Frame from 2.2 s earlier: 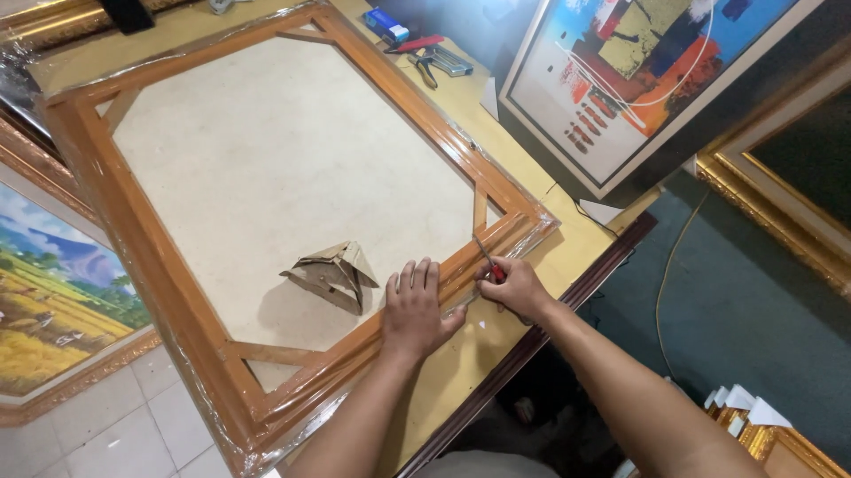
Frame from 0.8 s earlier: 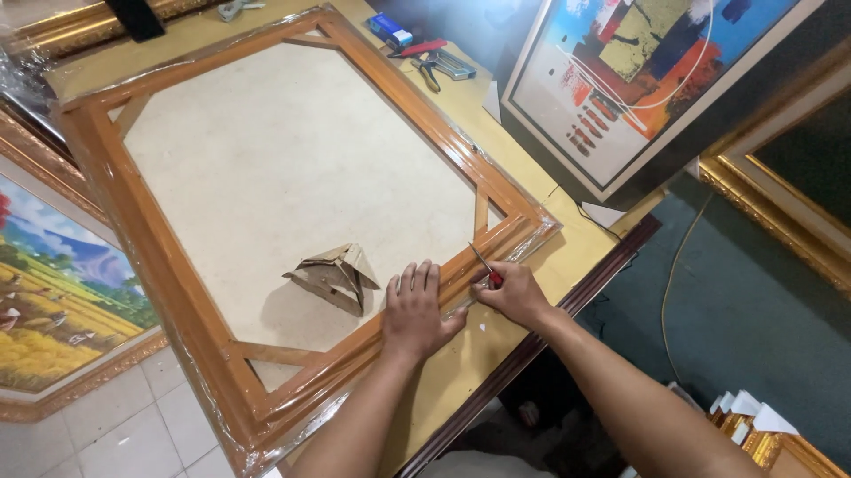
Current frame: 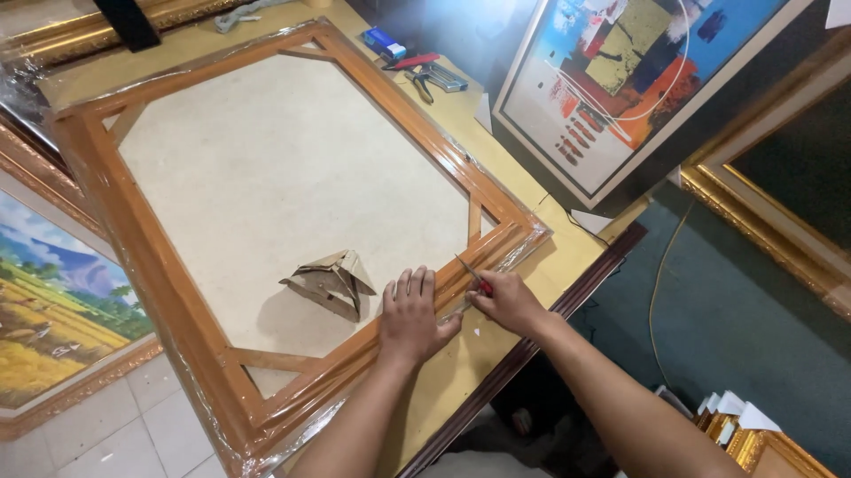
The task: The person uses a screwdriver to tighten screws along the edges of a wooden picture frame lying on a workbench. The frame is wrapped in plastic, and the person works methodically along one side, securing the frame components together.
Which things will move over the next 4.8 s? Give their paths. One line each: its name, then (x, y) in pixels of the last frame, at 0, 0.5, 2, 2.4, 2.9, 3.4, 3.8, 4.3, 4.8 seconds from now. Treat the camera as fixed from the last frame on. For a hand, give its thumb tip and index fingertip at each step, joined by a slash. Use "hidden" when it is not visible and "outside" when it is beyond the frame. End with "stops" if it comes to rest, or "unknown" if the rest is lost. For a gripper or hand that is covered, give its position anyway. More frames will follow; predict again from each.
red-handled screwdriver: (483, 284) (498, 281) (488, 278) (496, 276) (485, 281) (481, 280) (475, 287) (498, 262) (425, 379)
left hand: (460, 317)/(431, 278) (459, 317)/(430, 278) (460, 316)/(433, 277) (463, 313)/(433, 275) (463, 318)/(432, 277) (463, 319)/(431, 277) (461, 320)/(432, 278) (463, 316)/(434, 275) (317, 414)/(321, 395)
right hand: (467, 300)/(473, 297) (481, 289)/(483, 290) (468, 301)/(477, 299) (476, 295)/(476, 290) (472, 291)/(480, 294) (467, 296)/(476, 295) (469, 294)/(479, 294) (475, 273)/(474, 276) (403, 388)/(426, 401)

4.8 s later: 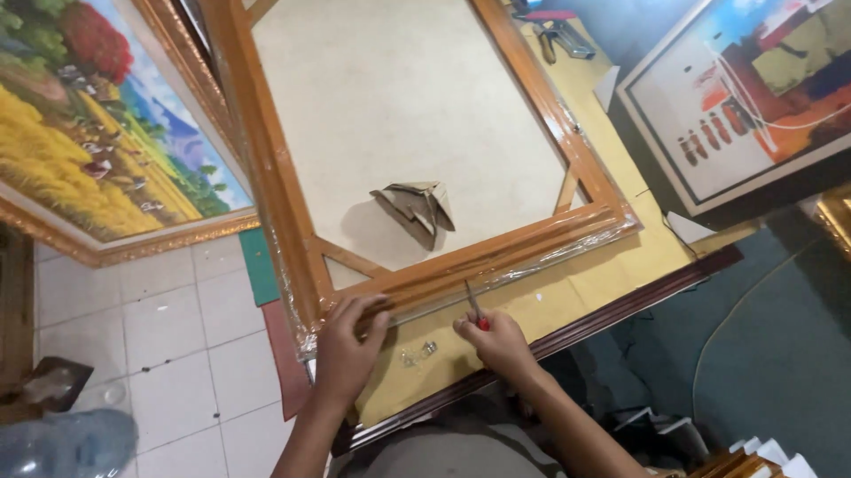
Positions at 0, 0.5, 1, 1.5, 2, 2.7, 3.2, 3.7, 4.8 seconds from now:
red-handled screwdriver: (481, 320) (431, 345) (461, 353) (498, 341) (547, 296) (550, 291) (541, 287) (545, 293) (536, 297)
left hand: (385, 313)/(391, 299) (339, 376)/(346, 362) (416, 393)/(405, 331) (401, 371)/(402, 366) (495, 300)/(485, 298) (501, 272)/(494, 237) (496, 274)/(494, 241) (500, 270)/(495, 237) (508, 279)/(496, 239)
right hand: (457, 322)/(478, 340) (409, 346)/(415, 359) (435, 348)/(439, 357) (478, 339)/(479, 334) (542, 306)/(542, 291) (556, 298)/(539, 287) (549, 301)/(533, 288) (548, 296)/(532, 286) (534, 302)/(529, 293)

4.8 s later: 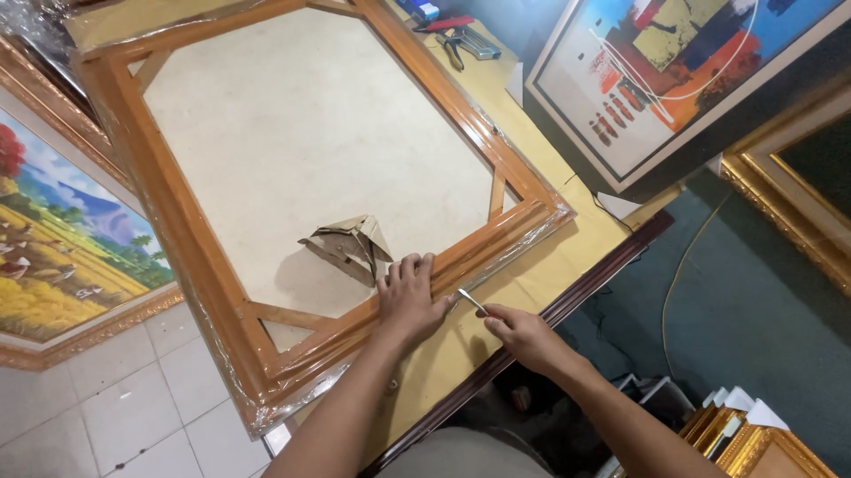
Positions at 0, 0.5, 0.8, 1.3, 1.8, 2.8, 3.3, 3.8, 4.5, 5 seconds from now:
red-handled screwdriver: (484, 311) (480, 317) (481, 312) (480, 316) (474, 322) (501, 310) (465, 269) (472, 282) (486, 280) (439, 335)
left hand: (451, 301)/(433, 261) (448, 302)/(430, 260) (449, 302)/(428, 261) (448, 302)/(430, 259) (446, 303)/(428, 261) (445, 305)/(429, 262) (446, 304)/(430, 260) (445, 303)/(430, 260) (443, 306)/(433, 261) (307, 377)/(311, 363)
right hand: (482, 317)/(478, 306) (478, 324)/(472, 314) (480, 322)/(479, 310) (476, 325)/(473, 311) (470, 327)/(467, 327) (486, 308)/(495, 326) (458, 284)/(465, 284) (460, 297)/(467, 297) (466, 290)/(469, 301) (419, 355)/(426, 357)

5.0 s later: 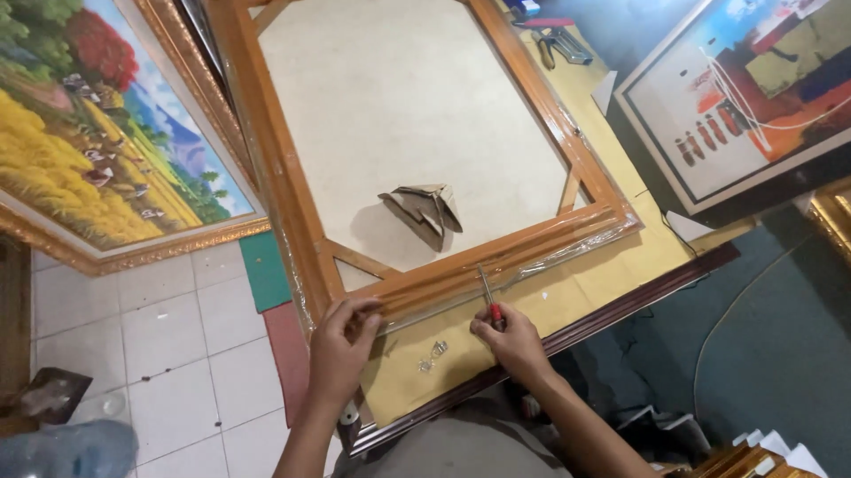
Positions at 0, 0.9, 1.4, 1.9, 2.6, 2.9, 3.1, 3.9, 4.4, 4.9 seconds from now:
red-handled screwdriver: (495, 309) (510, 297) (504, 283) (522, 300) (515, 304) (514, 305) (518, 303) (519, 307) (510, 311) (507, 313)
left hand: (376, 316)/(381, 304) (419, 337)/(417, 345) (477, 285)/(466, 253) (484, 279)/(463, 254) (484, 281)/(462, 263) stops
right hand: (472, 323)/(478, 327) (492, 305)/(499, 288) (494, 290)/(494, 282) (527, 317)/(517, 293) (514, 314)/(508, 297) (518, 326)/(510, 295) (518, 313)/(511, 293) (519, 321)/(512, 298) (503, 325)/(501, 299) (501, 326)/(502, 304)

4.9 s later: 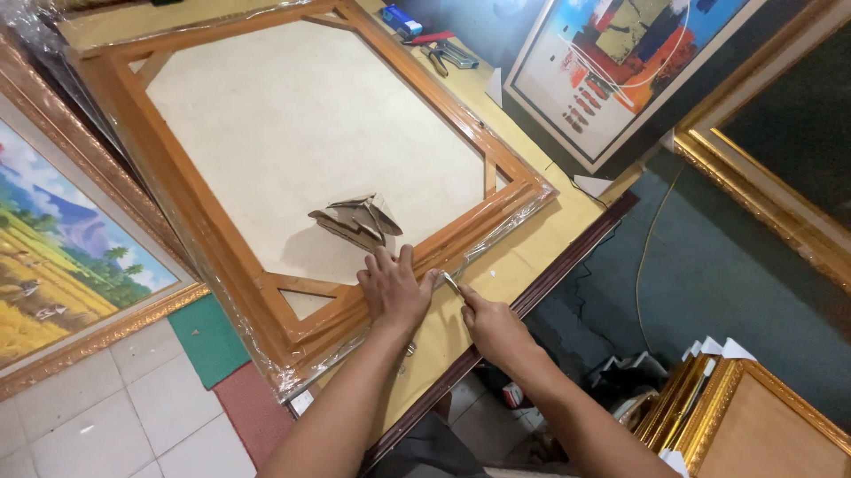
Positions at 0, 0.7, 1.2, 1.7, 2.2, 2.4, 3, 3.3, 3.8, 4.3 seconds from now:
red-handled screwdriver: (463, 295) (453, 295) (461, 311) (458, 261) (451, 254) (456, 258) (459, 253) (453, 260) (474, 233) (436, 308)
left hand: (436, 274)/(410, 261) (435, 273)/(409, 256) (436, 274)/(409, 255) (436, 275)/(408, 255) (437, 268)/(409, 251) (437, 271)/(407, 251) (438, 271)/(410, 251) (439, 271)/(409, 251) (435, 267)/(410, 249) (361, 313)/(354, 300)
right hand: (461, 308)/(456, 288) (447, 304)/(449, 283) (454, 320)/(455, 320) (447, 280)/(452, 269) (448, 269)/(454, 268) (450, 277)/(457, 271) (454, 273)/(460, 272) (450, 276)/(461, 273) (460, 250)/(468, 254) (425, 326)/(429, 330)

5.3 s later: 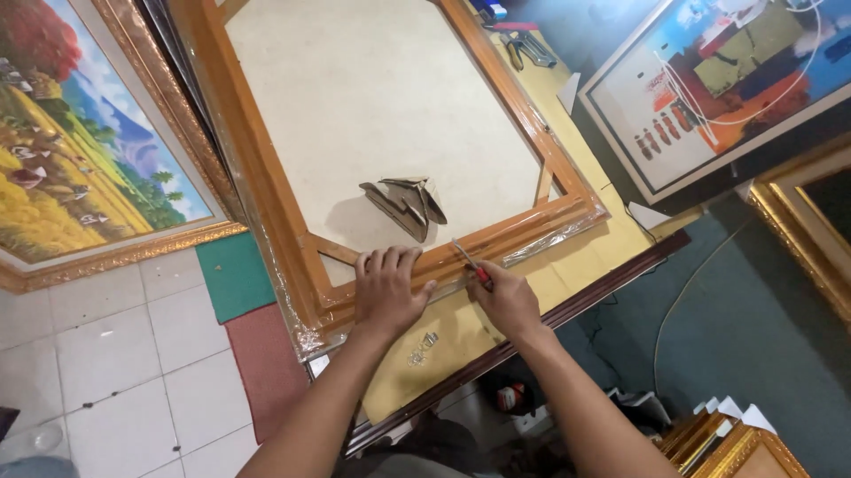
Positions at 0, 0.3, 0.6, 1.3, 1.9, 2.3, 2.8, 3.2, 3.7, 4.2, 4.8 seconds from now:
red-handled screwdriver: (481, 275) (472, 278) (488, 286) (472, 308) (466, 308) (470, 302) (458, 318) (459, 315) (459, 314) (470, 332) (450, 275)
right hand: (467, 286)/(468, 269) (469, 289)/(473, 286) (474, 298)/(481, 283) (478, 317)/(468, 299) (471, 329)/(463, 299) (473, 315)/(461, 294) (454, 330)/(451, 301) (456, 332)/(451, 298) (451, 328)/(450, 295) (470, 324)/(450, 323) (449, 286)/(464, 283)

